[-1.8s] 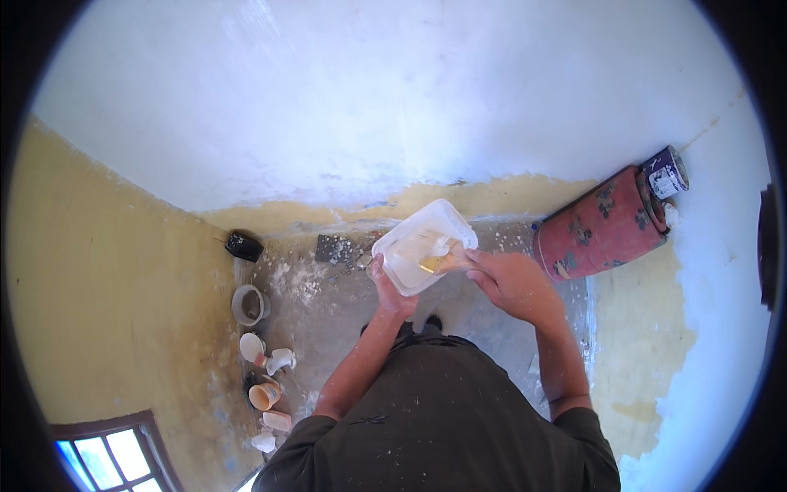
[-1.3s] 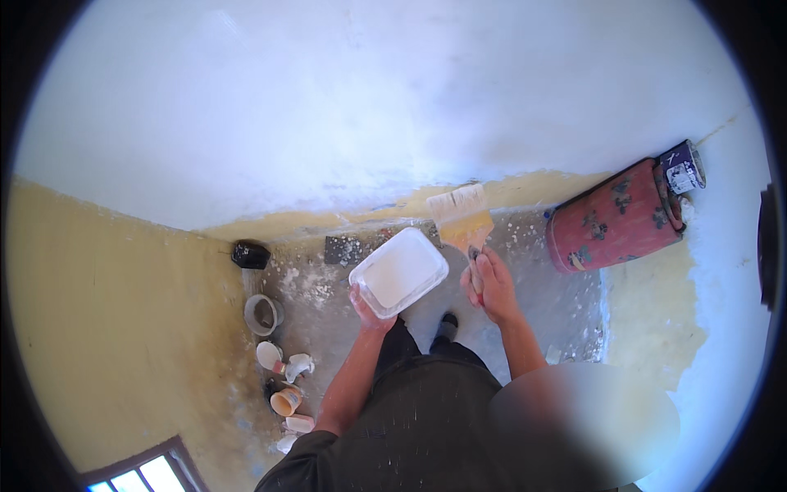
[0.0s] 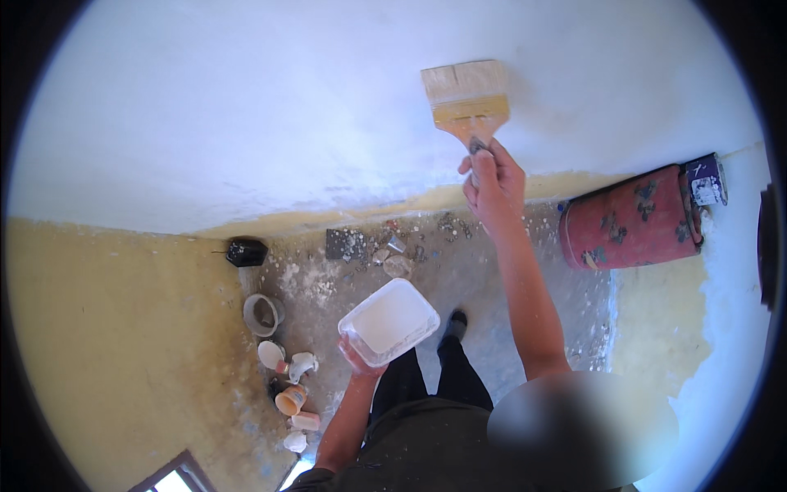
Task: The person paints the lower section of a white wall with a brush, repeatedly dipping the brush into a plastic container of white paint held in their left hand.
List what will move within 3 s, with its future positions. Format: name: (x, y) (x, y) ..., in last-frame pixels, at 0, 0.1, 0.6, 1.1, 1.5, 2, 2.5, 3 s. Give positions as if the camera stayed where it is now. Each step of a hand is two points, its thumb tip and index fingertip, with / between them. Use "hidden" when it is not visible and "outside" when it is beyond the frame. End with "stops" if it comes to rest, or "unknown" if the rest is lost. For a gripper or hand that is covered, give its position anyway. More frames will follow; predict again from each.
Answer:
white plastic paint container: (389, 321) (389, 325) (381, 338) (378, 328) (386, 326) (380, 337) (380, 335) hidden
wide wooden paintbrush: (471, 118) (462, 132) (442, 212) (461, 157) (474, 132) (452, 191) (459, 135) (466, 142)
left hand: (338, 334)/(365, 310) (342, 336)/(367, 313) (338, 350)/(362, 330) (333, 344)/(357, 320) (339, 338)/(364, 314) (337, 349)/(360, 325) (337, 350)/(360, 322) unknown
right hand: (478, 155)/(466, 144) (469, 158)/(460, 147) (442, 221)/(439, 225) (467, 173)/(459, 178) (477, 165)/(468, 158) (451, 204)/(448, 204) (467, 151)/(462, 152) (466, 169)/(459, 162)

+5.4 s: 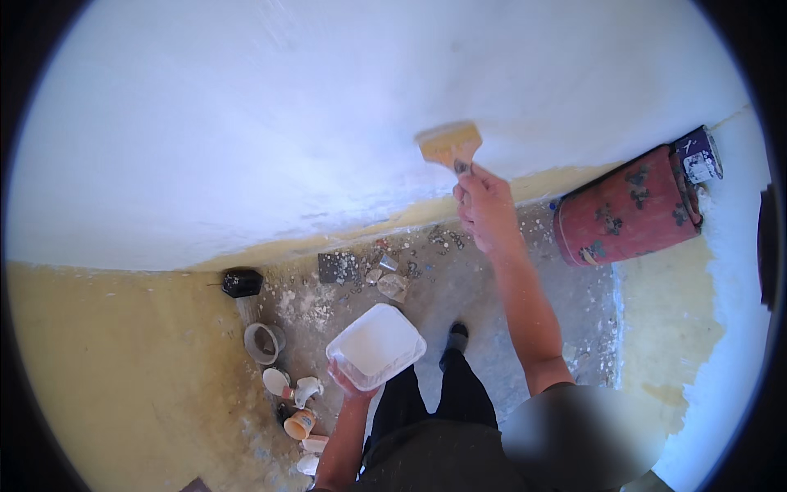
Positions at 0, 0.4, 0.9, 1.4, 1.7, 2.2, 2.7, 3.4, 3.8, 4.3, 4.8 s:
white plastic paint container: (376, 347) (380, 347) (368, 349) (353, 344) (350, 346) (397, 341) (462, 362) (438, 363) (379, 358) (395, 335) (404, 341)
wide wooden paintbrush: (451, 148) (434, 160) (407, 158) (380, 51) (433, 245) (509, 327) (501, 407) (459, 423) (433, 390) (492, 312) (456, 229)
left hand: (328, 359)/(354, 333) (330, 361)/(356, 334) (320, 368)/(344, 339) (298, 358)/(331, 328) (297, 356)/(328, 330) (344, 350)/(370, 326) (403, 380)/(430, 345) (381, 378)/(411, 343) (325, 362)/(352, 335) (348, 354)/(364, 318) (357, 363)/(378, 333)
right hand: (464, 175)/(451, 168) (440, 190)/(433, 176) (406, 168)/(409, 179) (393, 104)/(381, 89) (427, 249)/(425, 260) (508, 354)/(509, 338) (555, 402)/(536, 385) (515, 421)/(511, 408) (469, 419)/(464, 394) (497, 349)/(490, 338) (456, 240)/(454, 242)

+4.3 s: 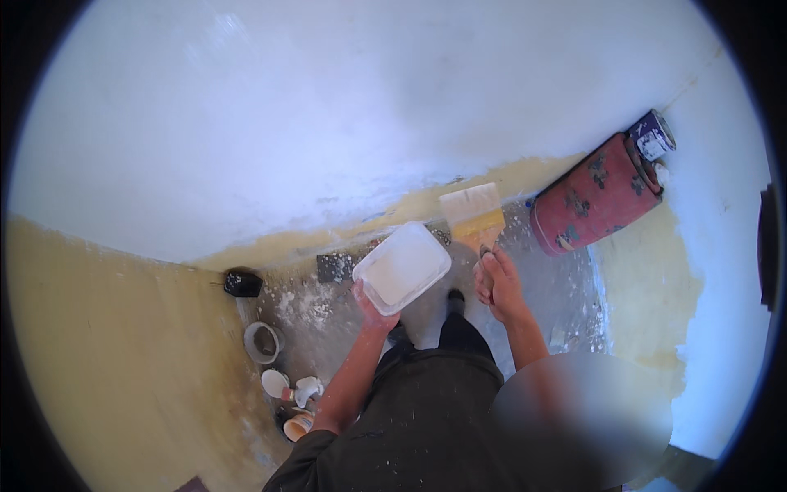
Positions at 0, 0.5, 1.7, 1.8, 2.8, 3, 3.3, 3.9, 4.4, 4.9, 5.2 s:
white plastic paint container: (402, 268) (408, 289) (412, 304) (413, 304) (410, 302) (412, 298) (413, 304) (414, 316) (417, 302) stops
wide wooden paintbrush: (477, 229) (444, 208) (433, 209) (437, 207) (432, 189) (436, 204) (433, 161) (434, 193) (440, 133) (440, 150) (415, 177)
left hand: (364, 283)/(376, 259) (369, 306)/(385, 285) (378, 320)/(392, 303) (379, 319)/(393, 302) (376, 317)/(391, 300) (377, 311)/(394, 295) (376, 318)/(392, 302) (376, 326)/(395, 310) (376, 312)/(397, 294) (377, 308)/(395, 292) (381, 315)/(399, 299)
right hand: (486, 257)/(479, 253) (445, 217)/(443, 219) (435, 216)/(433, 221) (437, 214)/(437, 218) (436, 200)/(432, 203) (436, 210)/(435, 217) (439, 171)/(437, 177) (438, 202)/(435, 205) (448, 145)/(445, 151) (445, 168)/(439, 168) (417, 187)/(419, 192)

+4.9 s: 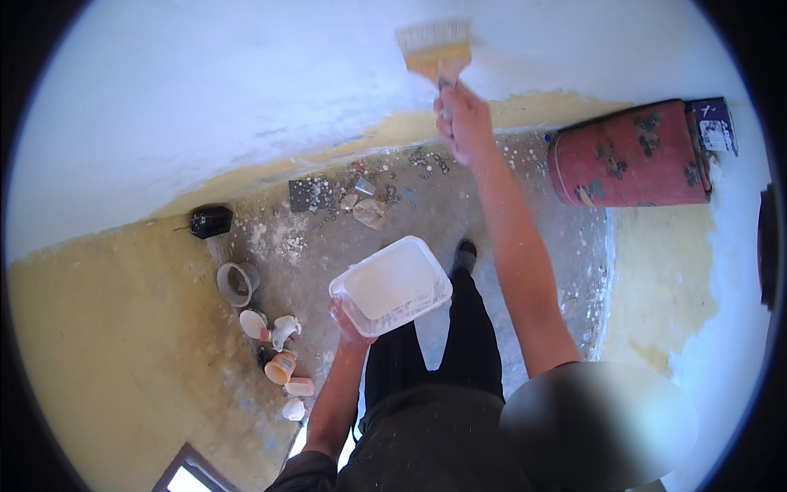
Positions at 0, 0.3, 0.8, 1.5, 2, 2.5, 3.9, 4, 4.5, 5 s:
white plastic paint container: (390, 287) (391, 288) (385, 291) (378, 304) (399, 293) (403, 276) (336, 199) (329, 207) (330, 225) (329, 245)
wide wooden paintbrush: (439, 63) (396, 102) outside (434, 77) outside (483, 173) (380, 69) (365, 15) outside (412, 116)
left hand: (332, 296)/(361, 266) (338, 306)/(365, 276) (332, 313)/(359, 281) (325, 322)/(350, 291) (336, 312)/(370, 277) (344, 301)/(371, 267) (284, 235)/(307, 199) (277, 242)/(300, 208) (273, 256)/(302, 220) (274, 277)/(301, 241)
right hand: (446, 92)/(436, 90) (399, 117)/(401, 127) outside (438, 84)/(438, 94) outside (506, 222)/(498, 195) (388, 87)/(384, 98) (370, 29)/(369, 41) outside (413, 129)/(410, 140)

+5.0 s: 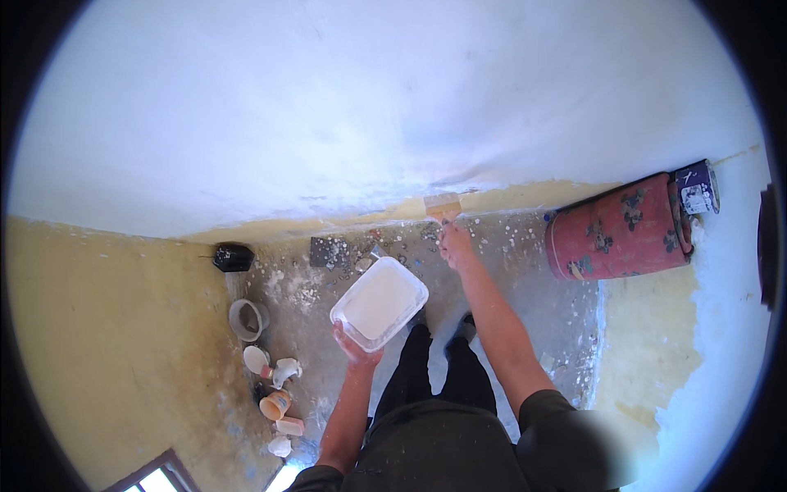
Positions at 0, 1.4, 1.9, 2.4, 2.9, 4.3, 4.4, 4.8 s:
white plastic paint container: (379, 304) hidden (383, 319) (403, 320) (413, 335) (520, 313) (514, 308) (494, 292)
wide wooden paintbrush: (444, 210) (428, 65) (452, 217) (589, 71) (457, 212) (539, 344) (535, 341) (526, 330)
right hand: (444, 221)/(441, 229) (435, 131)/(426, 96) (448, 218)/(443, 222) (578, 113)/(561, 85) (456, 222)/(453, 226) (570, 358)/(561, 336) (565, 355)/(556, 333) (551, 352)/(547, 328)

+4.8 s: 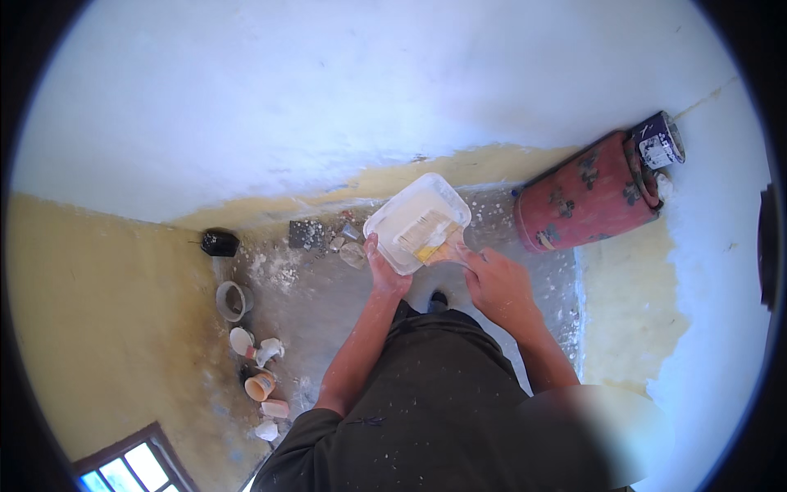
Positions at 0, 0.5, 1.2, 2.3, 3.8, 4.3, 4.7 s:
white plastic paint container: (416, 223) (382, 209) (378, 237) (376, 263) (381, 254) (385, 242) (383, 251)
wide wooden paintbrush: (440, 250) (432, 196) (428, 175) (424, 191) (419, 150) (439, 31) (422, 141)
left hand: (372, 232)/(391, 211) (347, 213)/(370, 198) (341, 250)/(358, 234) (341, 271)/(360, 258) (343, 264)/(361, 247) (343, 249)/(365, 231) (344, 258)/(364, 243)
right hand: (472, 275)/(464, 248) (441, 226)/(435, 212) (428, 182)/(426, 186) (423, 198)/(422, 200) (422, 157)/(420, 160) (443, 56)/(435, 56) (424, 154)/(421, 158)

